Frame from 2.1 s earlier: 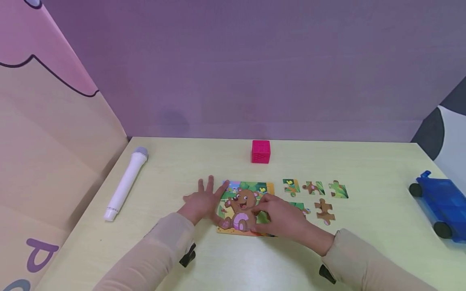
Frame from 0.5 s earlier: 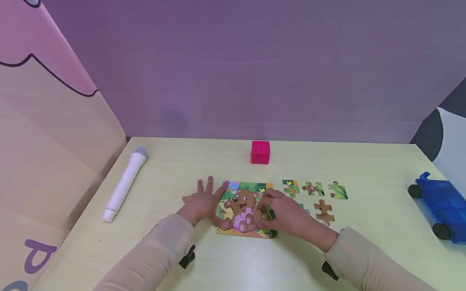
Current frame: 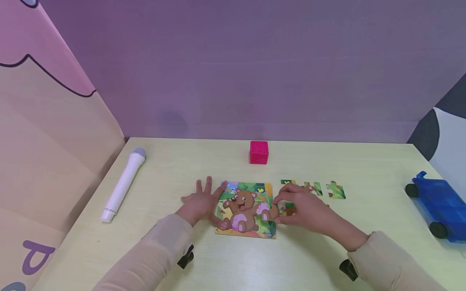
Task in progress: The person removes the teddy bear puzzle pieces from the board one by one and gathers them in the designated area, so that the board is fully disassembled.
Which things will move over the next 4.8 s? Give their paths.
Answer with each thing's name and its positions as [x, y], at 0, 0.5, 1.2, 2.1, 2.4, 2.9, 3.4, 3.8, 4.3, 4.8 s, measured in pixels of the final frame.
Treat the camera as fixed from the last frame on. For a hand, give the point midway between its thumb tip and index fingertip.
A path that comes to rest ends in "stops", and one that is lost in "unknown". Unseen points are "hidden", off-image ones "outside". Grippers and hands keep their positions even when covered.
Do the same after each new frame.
puzzle piece with pink belly and brown foot: [269, 212] [305, 210] [342, 209] [347, 213] stops
right hand: [282, 212] [316, 209] [354, 209] [349, 203] [325, 195] [285, 191] [258, 194] [246, 198] stops

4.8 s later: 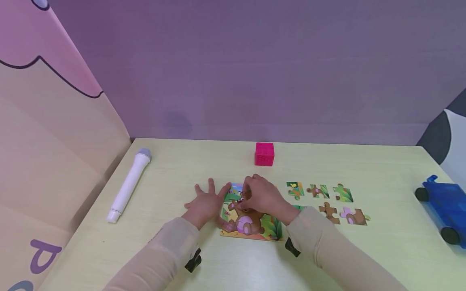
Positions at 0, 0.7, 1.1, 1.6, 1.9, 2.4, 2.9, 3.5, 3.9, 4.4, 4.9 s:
corner puzzle piece with blue sky: [234, 192] [235, 192] [240, 197] [261, 204] [278, 211] [302, 230] [304, 238] stops
right hand: [250, 199] [249, 198] [257, 199] [273, 205] [289, 212] [312, 230] [314, 239] [299, 222] [272, 211] [252, 205] [250, 210]

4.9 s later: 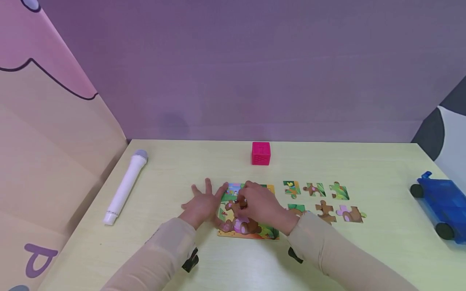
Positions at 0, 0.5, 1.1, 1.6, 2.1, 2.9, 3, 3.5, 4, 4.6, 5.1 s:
edge puzzle piece with brown bear arm: [232, 208] [231, 207] [234, 202] [241, 199] [249, 199] [273, 204] [278, 206] [307, 214] [331, 232] [334, 241] [333, 243]
right hand: [247, 210] [245, 200] [250, 192] [250, 202] [255, 200] [281, 204] [286, 205] [313, 214] [335, 231] [339, 241] [316, 224]

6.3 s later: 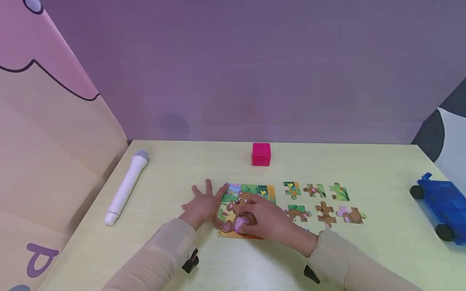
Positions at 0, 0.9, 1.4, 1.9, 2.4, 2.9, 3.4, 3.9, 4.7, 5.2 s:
yellow corner puzzle piece with bear foot: [227, 226] [230, 223] [241, 217] [242, 215] [246, 216] [262, 214] [292, 213] [334, 226] [364, 243] [364, 245]
right hand: [249, 221] [245, 222] [252, 211] [255, 214] [259, 213] [273, 213] [300, 212] [343, 225] [372, 242] [363, 236]

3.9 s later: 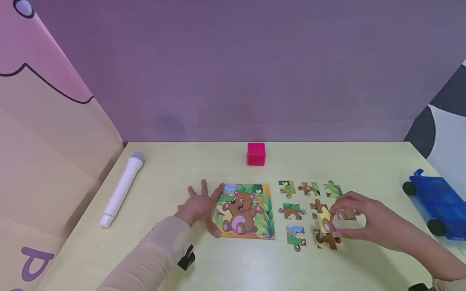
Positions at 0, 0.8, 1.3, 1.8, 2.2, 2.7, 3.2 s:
yellow corner puzzle piece with bear foot: [328, 223] [357, 240] stops
right hand: [336, 222] [365, 239] [357, 233] [335, 227] [327, 221] [321, 209] [320, 204]

